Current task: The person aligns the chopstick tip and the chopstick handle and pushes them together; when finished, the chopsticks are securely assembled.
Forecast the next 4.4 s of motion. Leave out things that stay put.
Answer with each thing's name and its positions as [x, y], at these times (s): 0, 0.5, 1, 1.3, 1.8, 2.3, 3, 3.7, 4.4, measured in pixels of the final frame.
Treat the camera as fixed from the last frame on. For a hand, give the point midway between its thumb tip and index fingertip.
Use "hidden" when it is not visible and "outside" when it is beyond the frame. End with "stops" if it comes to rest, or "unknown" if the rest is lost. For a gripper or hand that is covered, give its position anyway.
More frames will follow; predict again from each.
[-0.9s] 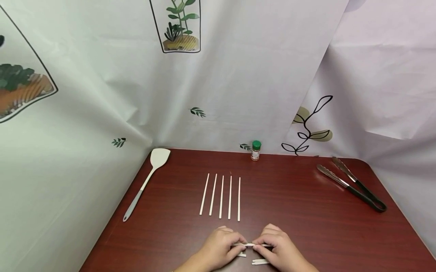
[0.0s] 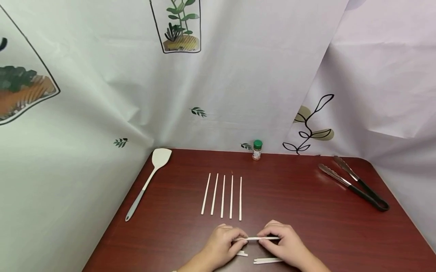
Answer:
white chopstick handle: [241, 239] [250, 237] [257, 233] [255, 232] [253, 223] [253, 217] [252, 211] stops
white chopstick tip: [268, 238] [269, 214] [262, 206] [257, 204] [253, 197] [252, 191] [251, 188] stops
left hand: [245, 245] [249, 243] [255, 244] [254, 243] [253, 234] [254, 227] [251, 223] [250, 221] [248, 234]
right hand: [256, 244] [268, 211] [260, 201] [253, 203] [250, 203] [250, 203] [250, 203] [251, 200] [255, 236]

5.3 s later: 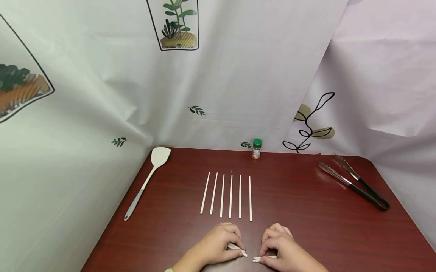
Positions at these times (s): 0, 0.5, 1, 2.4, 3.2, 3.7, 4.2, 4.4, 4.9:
white chopstick handle: [234, 247] [235, 247] [236, 242] [240, 242] [241, 241] [242, 243] [242, 245] [242, 244] [246, 236]
white chopstick tip: [268, 257] [268, 257] [268, 240] [267, 247] [267, 245] [267, 246] [268, 245] [269, 246] [273, 237]
left hand: [241, 257] [241, 257] [243, 251] [246, 249] [247, 248] [248, 251] [251, 251] [251, 251] [248, 241]
right hand: [257, 264] [257, 263] [257, 242] [253, 251] [254, 251] [253, 252] [254, 252] [253, 251] [261, 239]

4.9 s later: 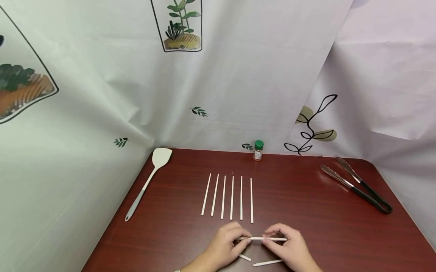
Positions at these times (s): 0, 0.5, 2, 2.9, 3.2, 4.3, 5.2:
white chopstick handle: [247, 238] [255, 237] [265, 239] [265, 227] [263, 221] [261, 212] [261, 211]
white chopstick tip: [275, 239] [280, 221] [266, 210] [262, 200] [262, 196] [260, 190] [260, 189]
left hand: [249, 243] [253, 245] [264, 251] [265, 238] [264, 233] [262, 226] [261, 223]
right hand: [263, 241] [280, 218] [263, 207] [259, 205] [260, 205] [258, 204] [262, 207]

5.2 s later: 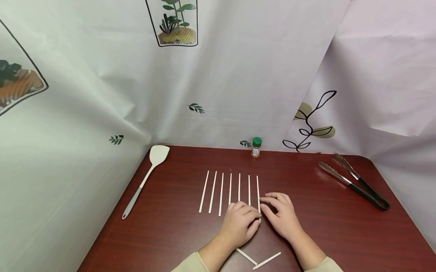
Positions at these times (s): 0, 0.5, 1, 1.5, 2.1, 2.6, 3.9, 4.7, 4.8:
white chopstick handle: [246, 256] [246, 256] [246, 256] [245, 256] [242, 237] stops
white chopstick tip: [267, 261] [267, 261] [267, 261] [268, 254] [270, 234] stops
left hand: [259, 220] [262, 239] [250, 264] [247, 261] [246, 242] stops
right hand: [259, 205] [262, 227] [257, 267] [259, 264] [259, 237] stops

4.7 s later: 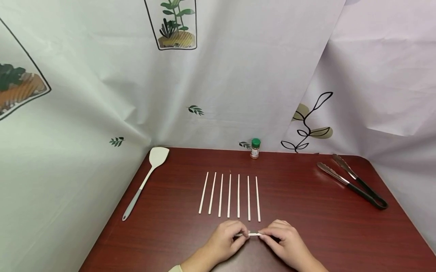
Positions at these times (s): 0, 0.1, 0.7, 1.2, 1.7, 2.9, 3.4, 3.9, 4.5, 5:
white chopstick handle: [239, 235] [239, 235] [240, 236] [243, 234] [254, 240] [270, 256] [270, 248] [270, 236] [271, 218] [270, 212]
white chopstick tip: [266, 234] [267, 235] [266, 236] [269, 230] [275, 220] [271, 222] [270, 216] [269, 207] [269, 193] [267, 189]
left hand: [246, 240] [246, 240] [246, 242] [249, 238] [255, 249] [271, 266] [271, 259] [271, 250] [272, 231] [271, 225]
right hand: [258, 240] [257, 239] [256, 241] [262, 236] [276, 217] [268, 218] [265, 212] [265, 211] [266, 198] [265, 195]

